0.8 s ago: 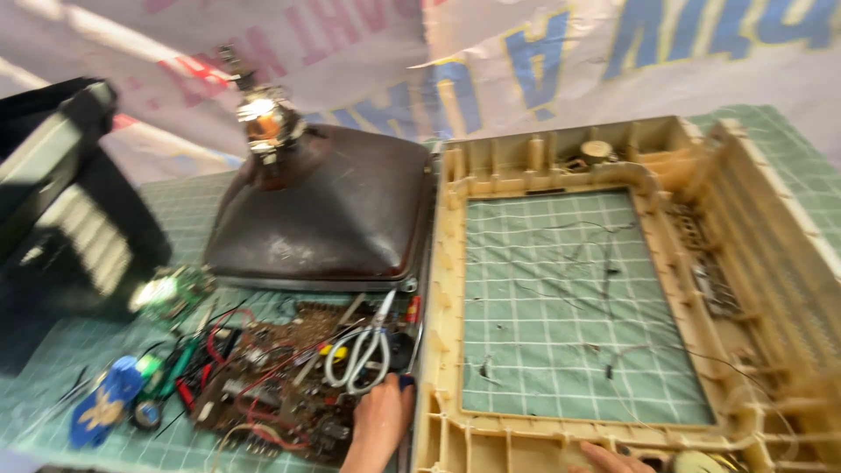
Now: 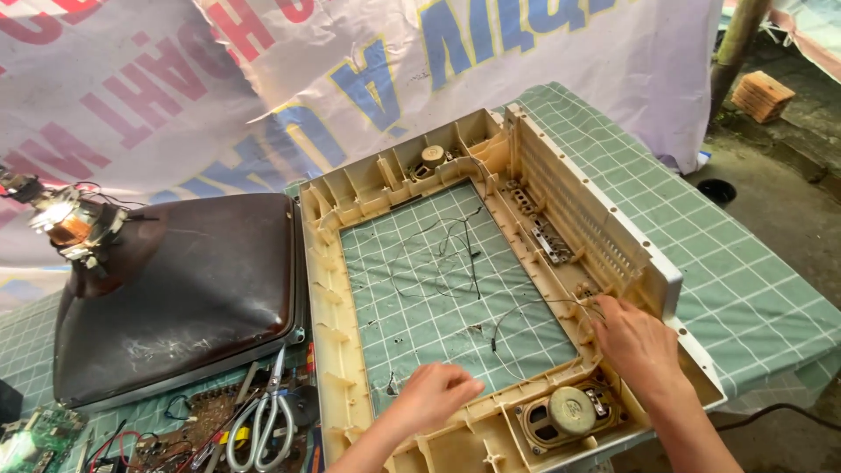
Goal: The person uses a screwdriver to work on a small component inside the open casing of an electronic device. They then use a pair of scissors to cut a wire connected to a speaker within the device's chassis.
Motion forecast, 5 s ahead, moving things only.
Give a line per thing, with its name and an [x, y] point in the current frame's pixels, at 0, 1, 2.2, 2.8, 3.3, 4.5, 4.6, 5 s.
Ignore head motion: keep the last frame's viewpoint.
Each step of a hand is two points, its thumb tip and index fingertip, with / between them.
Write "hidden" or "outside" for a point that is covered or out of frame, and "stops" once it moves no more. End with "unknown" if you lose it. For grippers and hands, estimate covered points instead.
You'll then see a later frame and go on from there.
grey-handled scissors: [267, 413] [267, 413] [267, 413] [267, 413] [267, 413] [245, 438] [233, 448] [170, 453]
thin black speaker wire: [532, 304] [448, 366] [478, 381] [490, 374] [493, 372] [479, 376] [479, 375] [472, 374]
left hand: [480, 386]/[457, 409] [447, 309]/[456, 303] [477, 369]/[493, 370] [482, 373]/[490, 381] [482, 370]/[487, 370] [224, 464]/[237, 457] outside outside
right hand: [593, 321]/[601, 306] [545, 400]/[534, 401] [496, 362]/[485, 361] [494, 372]/[486, 365] [504, 375]/[497, 361] [515, 366]/[512, 357] stops

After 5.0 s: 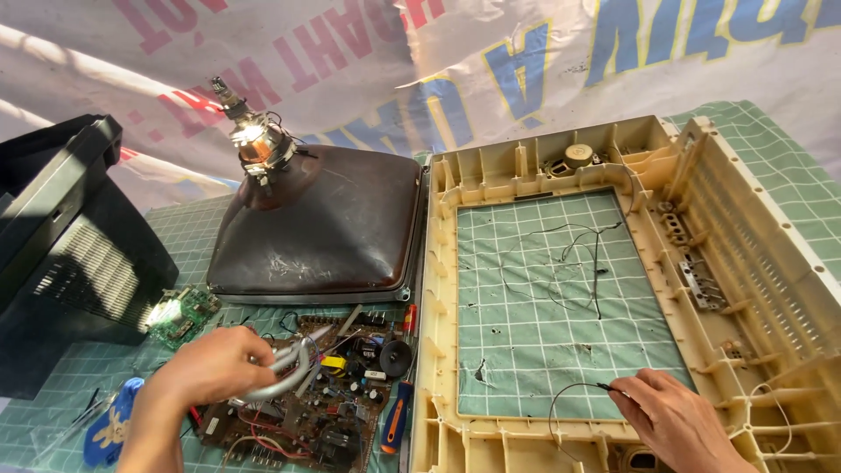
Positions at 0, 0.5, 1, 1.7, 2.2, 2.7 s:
grey-handled scissors: [300, 357] [414, 313] [628, 361] [642, 368] [671, 398] hidden
thin black speaker wire: [565, 390] [564, 379] hidden hidden hidden [601, 403]
left hand: [267, 379]/[263, 394] [407, 334]/[417, 318] [632, 412]/[612, 388] [594, 371]/[613, 391] [600, 409]/[599, 421] [598, 406]/[599, 409]
right hand: [617, 398]/[619, 392] [618, 389]/[610, 374] [633, 387]/[608, 366] [634, 384]/[615, 361] [668, 428]/[634, 398] unknown

